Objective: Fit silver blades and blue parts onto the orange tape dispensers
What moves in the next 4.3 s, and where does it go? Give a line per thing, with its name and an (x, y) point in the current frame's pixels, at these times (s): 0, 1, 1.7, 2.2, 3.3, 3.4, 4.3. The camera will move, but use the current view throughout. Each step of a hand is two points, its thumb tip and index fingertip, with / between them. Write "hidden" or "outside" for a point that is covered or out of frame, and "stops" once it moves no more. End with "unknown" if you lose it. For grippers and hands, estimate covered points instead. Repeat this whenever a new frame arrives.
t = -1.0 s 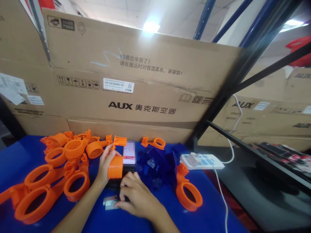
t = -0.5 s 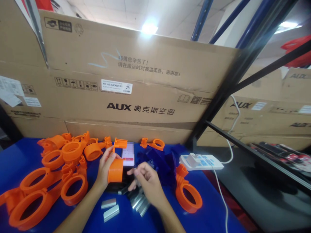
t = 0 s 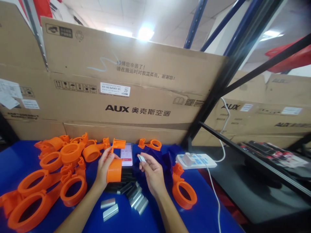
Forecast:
orange tape dispenser: (114, 168) (117, 171) (118, 174) (118, 175) (118, 176) (118, 175) (119, 182)
silver blade: (141, 159) (136, 146) (137, 146) (137, 146) (135, 146) (135, 147) (137, 150)
left hand: (114, 153)/(115, 149) (118, 155)/(118, 151) (119, 156)/(118, 148) (119, 157)/(118, 148) (118, 157)/(117, 150) (118, 156)/(116, 149) (120, 158)/(119, 149)
right hand: (142, 160)/(142, 153) (138, 147)/(138, 146) (137, 147)/(139, 143) (137, 147)/(138, 144) (136, 147)/(136, 145) (135, 147)/(136, 146) (138, 151)/(138, 148)

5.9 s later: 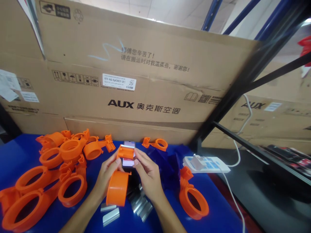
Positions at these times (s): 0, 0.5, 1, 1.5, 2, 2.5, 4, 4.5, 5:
orange tape dispenser: (118, 184) (103, 174) (104, 173) (110, 179) (124, 191) (126, 189) (119, 188) (120, 190) (120, 191)
silver blade: (127, 147) (113, 141) (111, 139) (117, 143) (130, 152) (130, 152) (120, 152) stops
black roller: hidden hidden (113, 193) (133, 161) (133, 157) (130, 156) (120, 155) stops
blue plastic part: hidden hidden hidden hidden hidden hidden (144, 168) (141, 159) (132, 161)
left hand: (121, 158)/(122, 166) (107, 149)/(107, 160) (104, 149)/(105, 159) (110, 152)/(113, 152) (126, 163)/(125, 152) (127, 163)/(125, 151) (119, 155)/(116, 160) (120, 156)/(118, 161) (120, 157)/(118, 162)
right hand: (134, 160)/(132, 150) (139, 155)/(135, 156) (112, 200)/(112, 187) (134, 165)/(134, 164) (136, 162)/(134, 155) (136, 161)/(132, 155) (143, 170)/(143, 169) (142, 157)/(144, 159) (128, 165)/(132, 164)

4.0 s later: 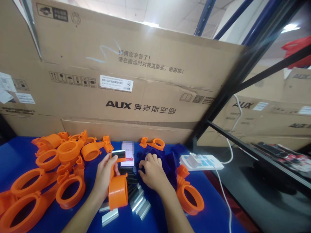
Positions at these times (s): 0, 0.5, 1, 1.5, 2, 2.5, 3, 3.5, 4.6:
orange tape dispenser: (118, 188) (119, 189) (119, 190) (118, 189) (120, 190) (120, 190) (119, 194) (116, 194) (122, 201)
black roller: (119, 155) (120, 156) (120, 156) (118, 155) (119, 157) (119, 157) (121, 158) (121, 158) (129, 164)
blue plastic part: (142, 167) (139, 158) (131, 161) (126, 157) (130, 155) (128, 157) (129, 159) (129, 159) (136, 170)
left hand: (118, 155)/(115, 160) (119, 156)/(117, 160) (119, 157)/(117, 162) (117, 156)/(116, 160) (119, 157)/(118, 159) (119, 158)/(118, 160) (121, 158)/(119, 162) (119, 156)/(119, 165) (124, 160)/(130, 155)
right hand: (141, 169)/(141, 168) (140, 156)/(142, 159) (127, 164)/(130, 164) (129, 165)/(128, 157) (132, 163)/(131, 163) (132, 164)/(130, 163) (133, 165)/(131, 160) (129, 165)/(130, 154) (137, 168)/(126, 156)

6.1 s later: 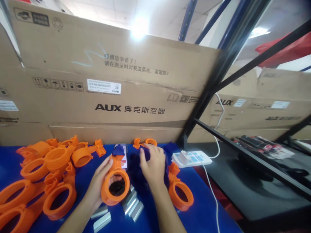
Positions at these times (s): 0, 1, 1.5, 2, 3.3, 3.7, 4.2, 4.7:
orange tape dispenser: (116, 183) (109, 189) (114, 190) (115, 186) (106, 163) (102, 167) (118, 173) (90, 177)
blue plastic part: (118, 151) (101, 158) (109, 163) (109, 167) hidden hidden hidden hidden
blue plastic part: (145, 154) (139, 159) (123, 166) (123, 166) (121, 170) (116, 176) (125, 151) hidden
left hand: (115, 161)/(115, 155) (104, 157)/(115, 158) (111, 162)/(111, 158) (111, 165)/(106, 156) (110, 170)/(109, 153) (111, 168)/(105, 157) (120, 176)/(113, 148) (95, 168)/(94, 149)
right hand: (142, 149)/(142, 145) (141, 150)/(141, 153) (119, 168)/(116, 158) (118, 169)/(119, 152) (113, 178)/(118, 158) (108, 184)/(114, 161) (126, 159)/(122, 154) (143, 154)/(127, 152)

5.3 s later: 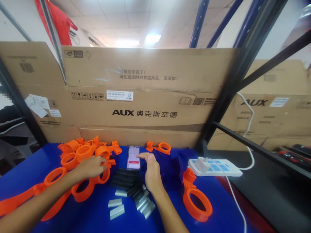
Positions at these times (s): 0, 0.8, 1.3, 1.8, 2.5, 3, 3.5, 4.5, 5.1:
orange tape dispenser: (104, 172) (110, 151) stops
orange tape dispenser: (103, 152) (107, 151) (101, 151) (114, 150) (136, 166) (118, 164) (112, 159) stops
silver blade: (115, 203) (115, 203) (115, 203) (115, 203) (115, 203) (115, 203) (114, 199) (112, 194) hidden
left hand: (105, 165)/(102, 167) (111, 152)/(110, 145) (93, 148)/(96, 154) (106, 148)/(107, 149) (137, 187)/(134, 160) (120, 152)/(122, 151) (111, 148)/(112, 149) (110, 147)/(111, 149) (113, 148)/(114, 149)
right hand: (151, 155)/(137, 155) (151, 154)/(139, 155) (150, 155)/(137, 156) (151, 155)/(138, 157) (149, 150)/(142, 150) (137, 161)/(134, 161) (116, 204)/(115, 198) (116, 196)/(115, 197) (112, 195)/(117, 194)

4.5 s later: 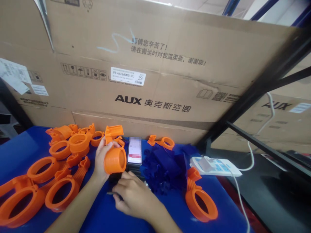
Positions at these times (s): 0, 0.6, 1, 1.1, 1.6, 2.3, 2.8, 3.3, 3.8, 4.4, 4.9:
orange tape dispenser: (115, 157) (117, 158) (119, 160) (119, 160) (120, 159) (126, 182) (128, 185) (128, 187) (130, 182) (130, 182) (122, 176)
silver blade: (112, 193) hidden hidden hidden hidden (155, 153) (151, 151) (151, 151) (145, 147) (137, 147) (128, 141)
silver blade: hidden hidden hidden (119, 204) (113, 201) (114, 204) stops
left hand: (112, 142)/(113, 143) (116, 143)/(116, 143) (120, 144)/(118, 140) (121, 144)/(119, 140) (121, 144)/(118, 139) (130, 151)/(130, 148) (132, 154)/(132, 151) (134, 156)/(135, 153) (131, 154)/(131, 152) (134, 154)/(134, 154) (123, 147)/(123, 157)
right hand: (116, 197)/(116, 196) (111, 195)/(118, 193) (113, 199)/(120, 194) (111, 207)/(119, 199) (102, 217)/(115, 197) (160, 147)/(158, 155) (154, 149)/(151, 153) (153, 150)/(150, 154) (154, 151)/(149, 147) (145, 158)/(139, 149) (137, 176)/(136, 171)

